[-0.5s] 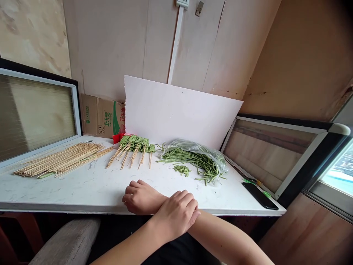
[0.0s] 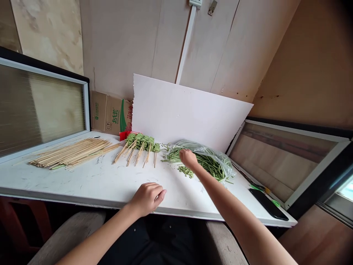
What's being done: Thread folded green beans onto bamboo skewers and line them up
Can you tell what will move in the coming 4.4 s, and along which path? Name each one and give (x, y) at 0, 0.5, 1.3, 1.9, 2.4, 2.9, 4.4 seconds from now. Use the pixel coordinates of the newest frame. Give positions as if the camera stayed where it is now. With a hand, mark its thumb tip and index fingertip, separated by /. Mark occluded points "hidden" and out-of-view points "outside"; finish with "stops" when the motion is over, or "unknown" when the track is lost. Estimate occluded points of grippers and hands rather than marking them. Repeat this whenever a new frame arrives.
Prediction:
long green bean: hidden hidden (194, 152) (198, 147) (204, 140) (192, 122) (142, 162)
left hand: (164, 190)/(157, 199) (160, 186)/(154, 195) (159, 187)/(150, 194) (159, 187)/(151, 195) (159, 187)/(151, 195) (160, 187)/(152, 196) (110, 162)/(114, 163)
right hand: (180, 156)/(178, 156) (185, 157)/(184, 157) (190, 150)/(188, 149) (198, 138)/(198, 139) (206, 125)/(205, 127) (200, 109)/(200, 111) (176, 155)/(174, 156)

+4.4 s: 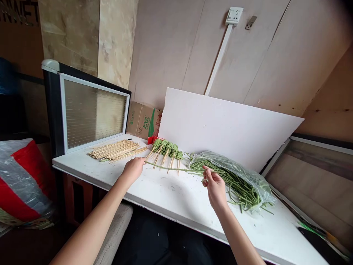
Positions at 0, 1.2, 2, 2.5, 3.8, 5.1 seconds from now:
long green bean: (171, 169) (169, 184) (160, 176) stops
left hand: (143, 164)/(146, 166) (154, 169)/(154, 166) (194, 188)/(193, 191) (191, 190)/(191, 191) (184, 189)/(187, 192) (185, 193)/(187, 200)
right hand: (206, 168)/(203, 169) (208, 179)/(205, 179) (196, 185)/(194, 186) (196, 187)/(194, 188) (191, 193)/(188, 195) (192, 192)/(190, 195)

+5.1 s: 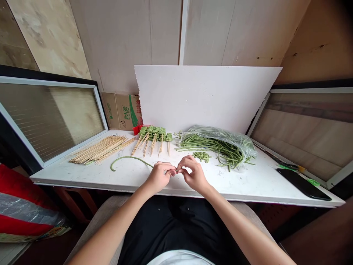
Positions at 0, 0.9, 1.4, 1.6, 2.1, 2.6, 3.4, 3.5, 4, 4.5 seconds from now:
left hand: (173, 170)/(176, 176) (173, 167)/(177, 170) (175, 168)/(177, 174) (173, 165)/(175, 166) (174, 166)/(173, 166) (173, 167)/(173, 168) (173, 168)/(173, 167) (173, 169)/(174, 168) (174, 168)/(175, 169) (175, 170)/(177, 176)
right hand: (179, 167)/(177, 171) (179, 166)/(176, 165) (181, 162)/(181, 165) (190, 154)/(189, 153) (203, 152)/(202, 151) (179, 167)/(178, 160) (177, 169)/(178, 165) (176, 171)/(177, 166) (177, 169)/(177, 168) (176, 170)/(177, 172)

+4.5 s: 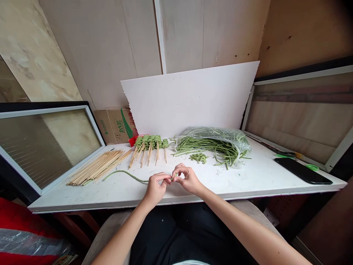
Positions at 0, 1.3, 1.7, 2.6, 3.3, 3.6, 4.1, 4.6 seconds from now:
left hand: (170, 178)/(173, 183) (169, 176)/(171, 176) (172, 179)/(173, 180) (173, 179)/(173, 185) (171, 175)/(172, 185) (168, 174)/(170, 178) (168, 175)/(170, 175) (168, 176)/(170, 180)

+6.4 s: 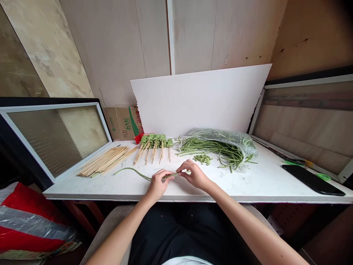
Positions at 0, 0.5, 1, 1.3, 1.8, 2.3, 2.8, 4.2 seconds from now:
right hand: (177, 173)/(176, 173) (178, 176)/(176, 178) (182, 166)/(181, 167) (189, 167)/(186, 167) (176, 178)/(175, 173) (175, 176)/(176, 177) (177, 175)/(175, 179) (176, 175)/(174, 176)

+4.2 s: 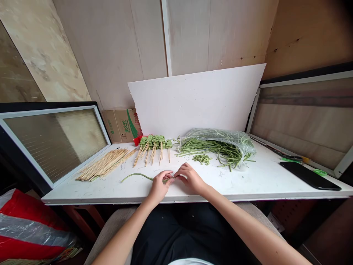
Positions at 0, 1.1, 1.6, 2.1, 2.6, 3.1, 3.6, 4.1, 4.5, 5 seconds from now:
left hand: (174, 178)/(174, 173) (176, 180)/(175, 187) (174, 176)/(176, 180) (172, 174)/(175, 178) (170, 174)/(175, 174) (171, 175)/(172, 169) (174, 177)/(175, 176) (174, 179)/(177, 182) (174, 181)/(176, 188) (175, 176)/(174, 184)
right hand: (176, 175)/(174, 177) (176, 177)/(175, 181) (180, 174)/(175, 177) (180, 168)/(180, 169) (192, 165)/(188, 168) (179, 174)/(176, 169) (177, 175)/(175, 176) (181, 178)/(176, 181) (184, 182)/(176, 184) (180, 177)/(175, 180)

